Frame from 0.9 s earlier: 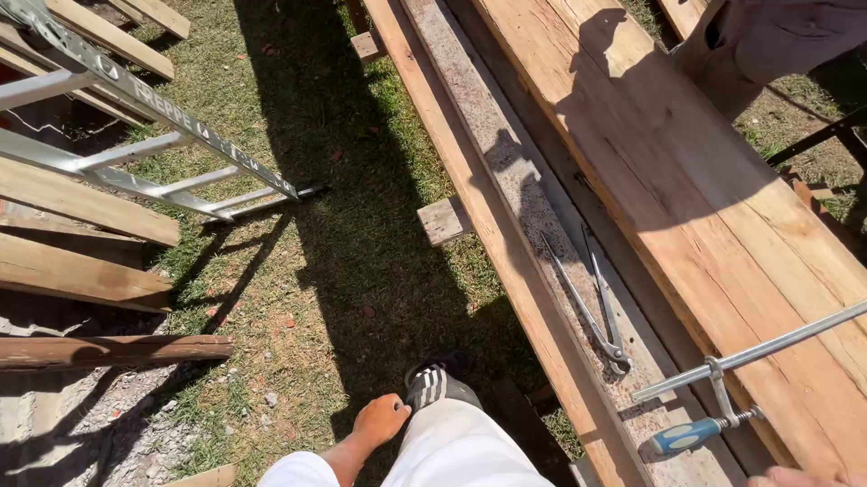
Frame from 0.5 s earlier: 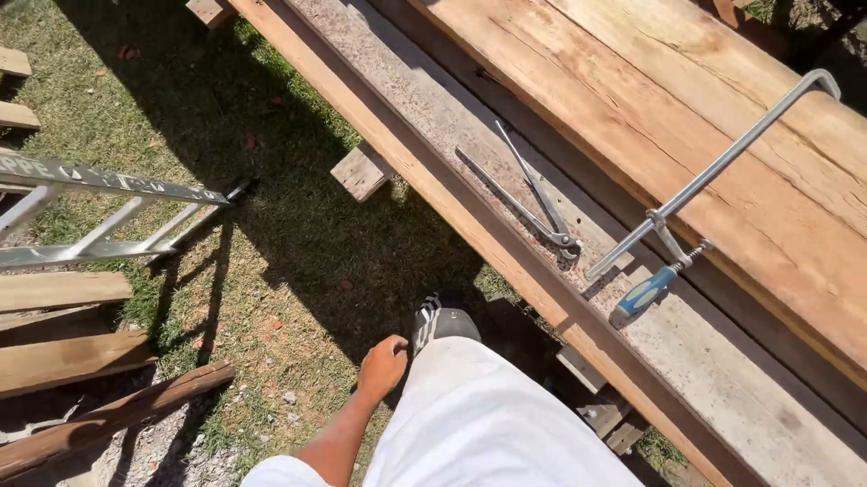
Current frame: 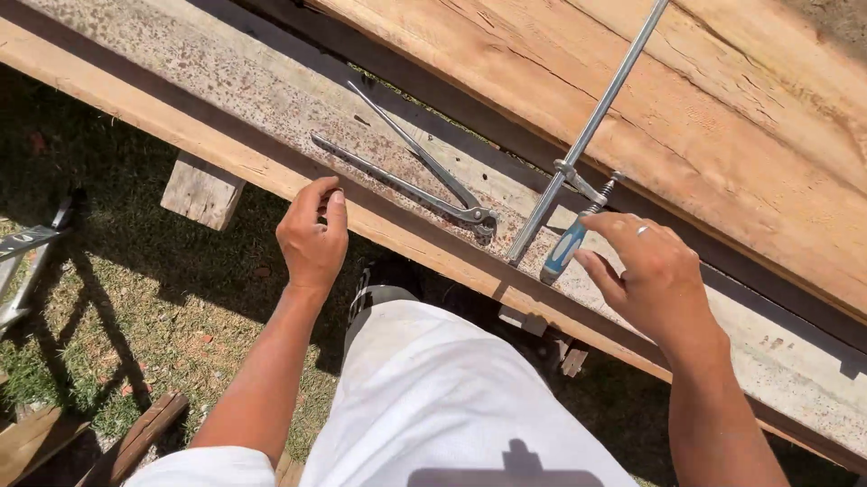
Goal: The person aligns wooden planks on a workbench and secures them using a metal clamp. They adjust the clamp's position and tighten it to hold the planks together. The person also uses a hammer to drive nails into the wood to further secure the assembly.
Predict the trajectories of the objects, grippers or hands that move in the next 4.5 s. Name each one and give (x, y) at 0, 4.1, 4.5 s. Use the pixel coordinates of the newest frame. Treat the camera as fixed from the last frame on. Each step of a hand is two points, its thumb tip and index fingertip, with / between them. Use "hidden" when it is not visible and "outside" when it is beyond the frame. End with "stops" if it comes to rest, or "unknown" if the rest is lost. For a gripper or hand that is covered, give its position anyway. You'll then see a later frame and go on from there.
left hand: (333, 196)/(335, 183) (517, 430)/(508, 418) (461, 404)/(456, 383)

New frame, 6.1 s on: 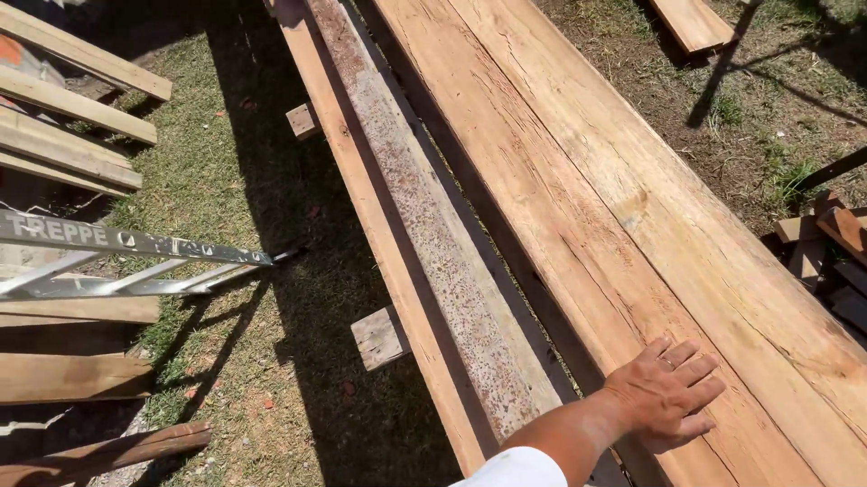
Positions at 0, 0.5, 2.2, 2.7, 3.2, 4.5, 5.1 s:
left hand: (712, 423)/(717, 380) (718, 422)/(728, 365) (761, 437)/(742, 374) (749, 442)/(734, 377) (735, 451)/(741, 412) outside outside

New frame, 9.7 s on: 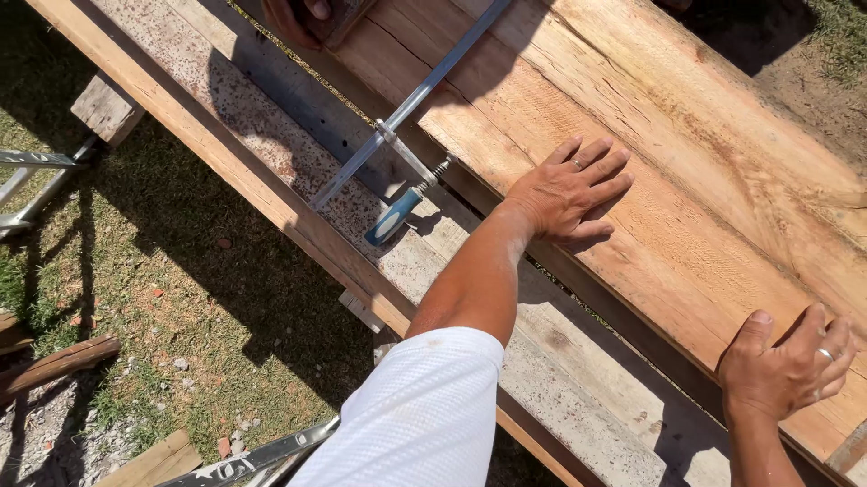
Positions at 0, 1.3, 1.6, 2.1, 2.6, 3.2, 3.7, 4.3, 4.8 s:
right hand: (763, 320)/(816, 309) (761, 311)/(810, 303) (756, 306)/(806, 300) stops

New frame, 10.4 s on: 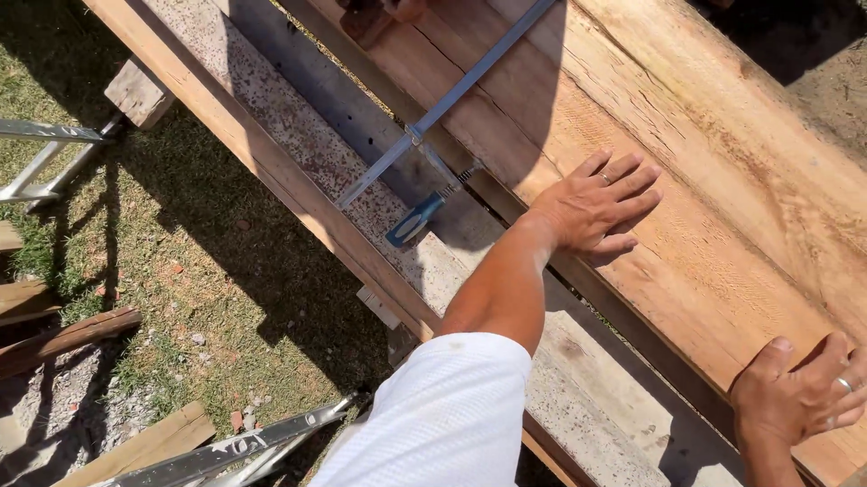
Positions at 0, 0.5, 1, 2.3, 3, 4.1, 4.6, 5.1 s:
left hand: (635, 243)/(657, 195) (637, 246)/(658, 199) (638, 247)/(660, 199) (640, 245)/(661, 195) (636, 190)/(656, 132) (622, 182)/(630, 121) stops

